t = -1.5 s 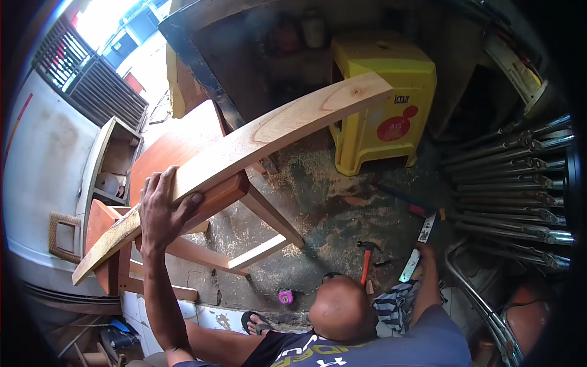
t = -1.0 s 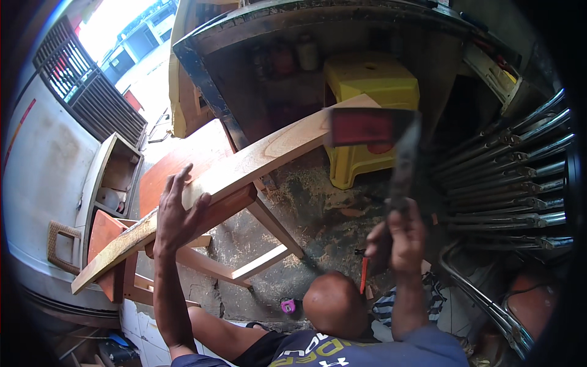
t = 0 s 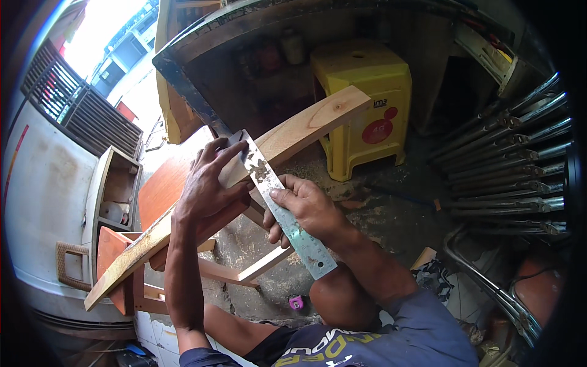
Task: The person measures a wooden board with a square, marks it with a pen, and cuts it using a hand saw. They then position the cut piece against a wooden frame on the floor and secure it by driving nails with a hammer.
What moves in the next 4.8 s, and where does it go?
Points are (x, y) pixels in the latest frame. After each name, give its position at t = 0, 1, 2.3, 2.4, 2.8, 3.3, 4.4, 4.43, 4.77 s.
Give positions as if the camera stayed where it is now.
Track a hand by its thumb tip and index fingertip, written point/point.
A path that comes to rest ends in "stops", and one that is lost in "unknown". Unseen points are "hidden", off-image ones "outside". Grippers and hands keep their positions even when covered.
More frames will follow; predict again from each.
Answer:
long pale wooden board: (225, 179) (241, 160) (193, 204) (193, 203) (193, 201) (223, 184) (256, 159) (243, 158) (258, 162)
metal try square with red stock: (277, 197) (239, 210) (296, 194) (296, 193) (293, 191) (285, 193) (383, 230) stops
black pen: hidden hidden (276, 128) (276, 128) (276, 126) (292, 172) (394, 233) (396, 234) (411, 243)
left hand: (246, 188)/(241, 144) (229, 175)/(234, 141) (251, 185)/(248, 146) (252, 184)/(250, 145) (249, 183)/(247, 145) (252, 187)/(248, 149) (239, 176)/(240, 150) (235, 177)/(235, 150) (245, 187)/(244, 156)
right hand: (273, 189)/(265, 195) (373, 255)/(377, 249) (272, 133)/(272, 127) (273, 133)/(272, 126) (271, 132)/(272, 126) (271, 191)/(279, 183) (391, 254)/(404, 245) (388, 252)/(400, 244) (380, 227)/(380, 221)

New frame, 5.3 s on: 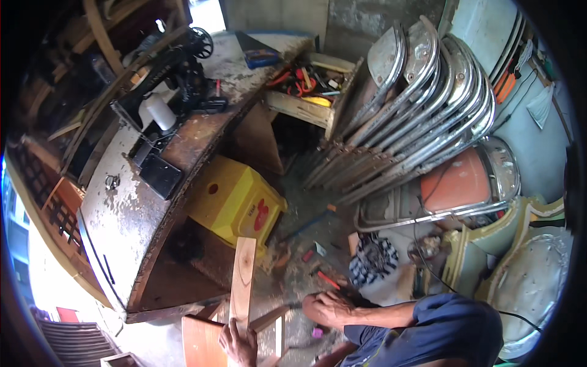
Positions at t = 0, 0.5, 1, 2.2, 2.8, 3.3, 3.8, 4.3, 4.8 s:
long pale wooden board: (239, 321) (240, 342) (239, 359) (245, 364) stops
hand saw with blue handle: (255, 50) (257, 51) (259, 51) (290, 359) (279, 363) (280, 354) (242, 332) (242, 327) (277, 345)
left hand: (252, 331)/(234, 321) (256, 333)/(237, 323) (253, 324)/(233, 320) (246, 315)/(247, 317) (244, 315)/(246, 320) (247, 315)/(247, 318) (243, 317)/(248, 319) (246, 319)/(249, 321) (241, 318)/(242, 321)
right hand: (325, 313)/(318, 305) (276, 89)/(266, 73) (279, 56)/(278, 47) outside outside outside (302, 366)/(309, 364) (308, 360)/(313, 355) outside

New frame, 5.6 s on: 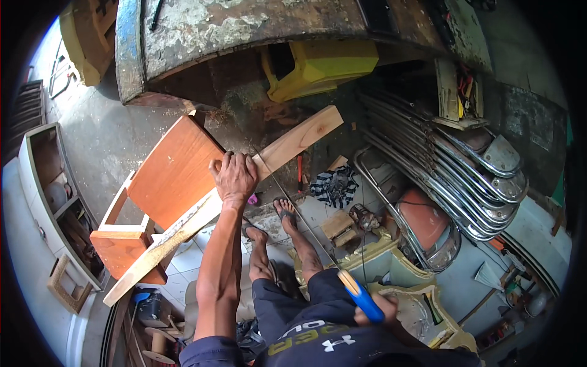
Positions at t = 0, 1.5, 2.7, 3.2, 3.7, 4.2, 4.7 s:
hand saw with blue handle: (321, 246) (301, 225) (315, 245) (305, 219) (269, 171) (302, 226) (322, 242)
right hand: (348, 289)/(350, 283) (330, 271)/(335, 266) (343, 288)/(346, 283) (342, 281)/(344, 278) (313, 241)/(320, 239) (328, 276)/(331, 269) (341, 289)/(343, 282)

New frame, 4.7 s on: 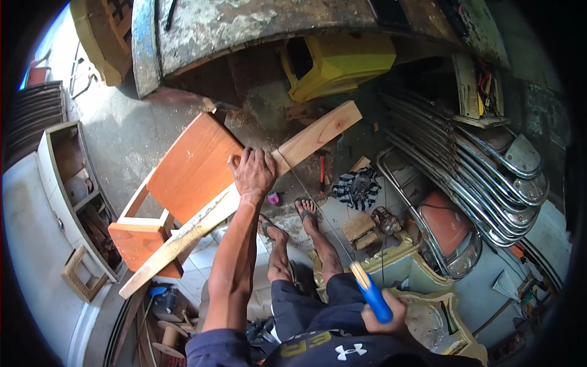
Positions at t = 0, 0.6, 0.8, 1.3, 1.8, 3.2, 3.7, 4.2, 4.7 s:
long pale wooden board: (229, 199) (230, 199) (231, 197) (234, 194) (204, 222) (212, 261) (225, 276) (227, 266) (227, 266)
short pale wooden block: hidden hidden hidden hidden (309, 125) (284, 139) (286, 115) (301, 106) (274, 111)
hand saw with blue handle: (336, 239) (293, 177) (329, 230) (291, 167) (298, 180) (344, 136) stops
left hand: (267, 156)/(261, 158) (265, 156)/(259, 159) (267, 153)/(260, 155) (266, 156)/(261, 157) (269, 159)/(263, 161) (275, 251)/(286, 239) (249, 274)/(233, 269) (237, 269)/(218, 271) (215, 212)/(196, 210)
right hand: (354, 290)/(357, 283) (322, 235)/(331, 235) (352, 275)/(357, 265) (323, 236)/(331, 236) (333, 247)/(339, 246) (290, 146)/(294, 136) (281, 126)/(292, 107) (298, 153)/(292, 133) (280, 156)/(266, 137)

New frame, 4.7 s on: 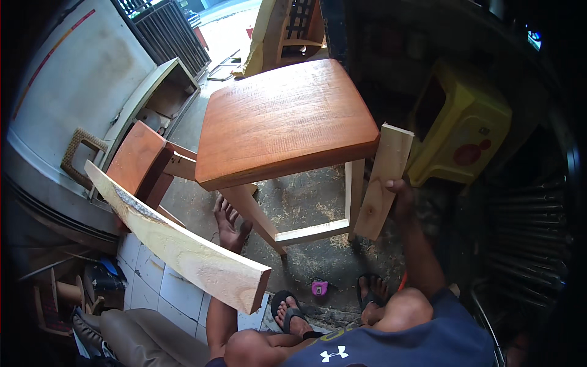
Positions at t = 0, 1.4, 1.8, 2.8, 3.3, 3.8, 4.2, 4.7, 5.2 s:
short pale wooden block: (383, 182) (357, 262) (400, 274) (373, 238) (368, 240) (353, 238) (350, 242) (352, 241) (358, 240)
wooden stool frame with orange-brown seat: (289, 147) (368, 179) (366, 187) (357, 194) stops
left hand: (247, 218)/(228, 198) (370, 176)/(378, 160) (360, 205)/(370, 186) (377, 247)/(378, 235) (381, 234)/(379, 228) (388, 236)/(383, 223) (387, 237)/(381, 219) (386, 235)/(380, 220) (390, 235)/(387, 225)
right hand: (393, 183)/(383, 160) (386, 247)/(377, 243) (409, 275)/(407, 259) (398, 251)/(415, 237) (396, 252)/(411, 237) (408, 276)/(416, 262) (412, 292)/(417, 282) (410, 285)/(413, 276) (404, 288)/(407, 279)

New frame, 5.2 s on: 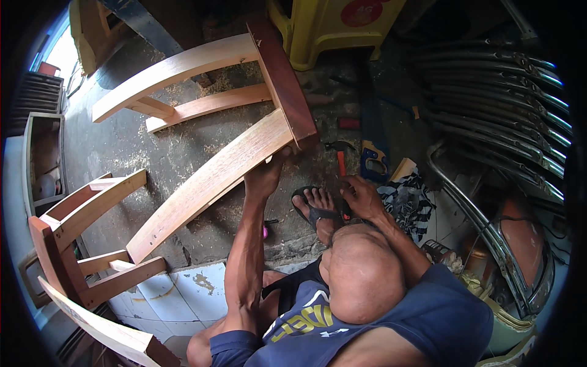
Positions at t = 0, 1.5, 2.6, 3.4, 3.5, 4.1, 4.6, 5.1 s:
left hand: (288, 150)/(280, 139) (291, 149)/(283, 140) (293, 150)/(282, 139) (272, 152)/(262, 140) (273, 152)/(262, 140) (280, 148)/(267, 136) (284, 147)/(267, 135) (274, 143)/(259, 131)
right hand: (344, 191)/(343, 179) (344, 190)/(343, 181) (339, 189)/(339, 181) (398, 207)/(397, 200) (407, 208)/(407, 203) (402, 208)/(406, 202) (411, 220)/(411, 217) (404, 226)/(405, 220)

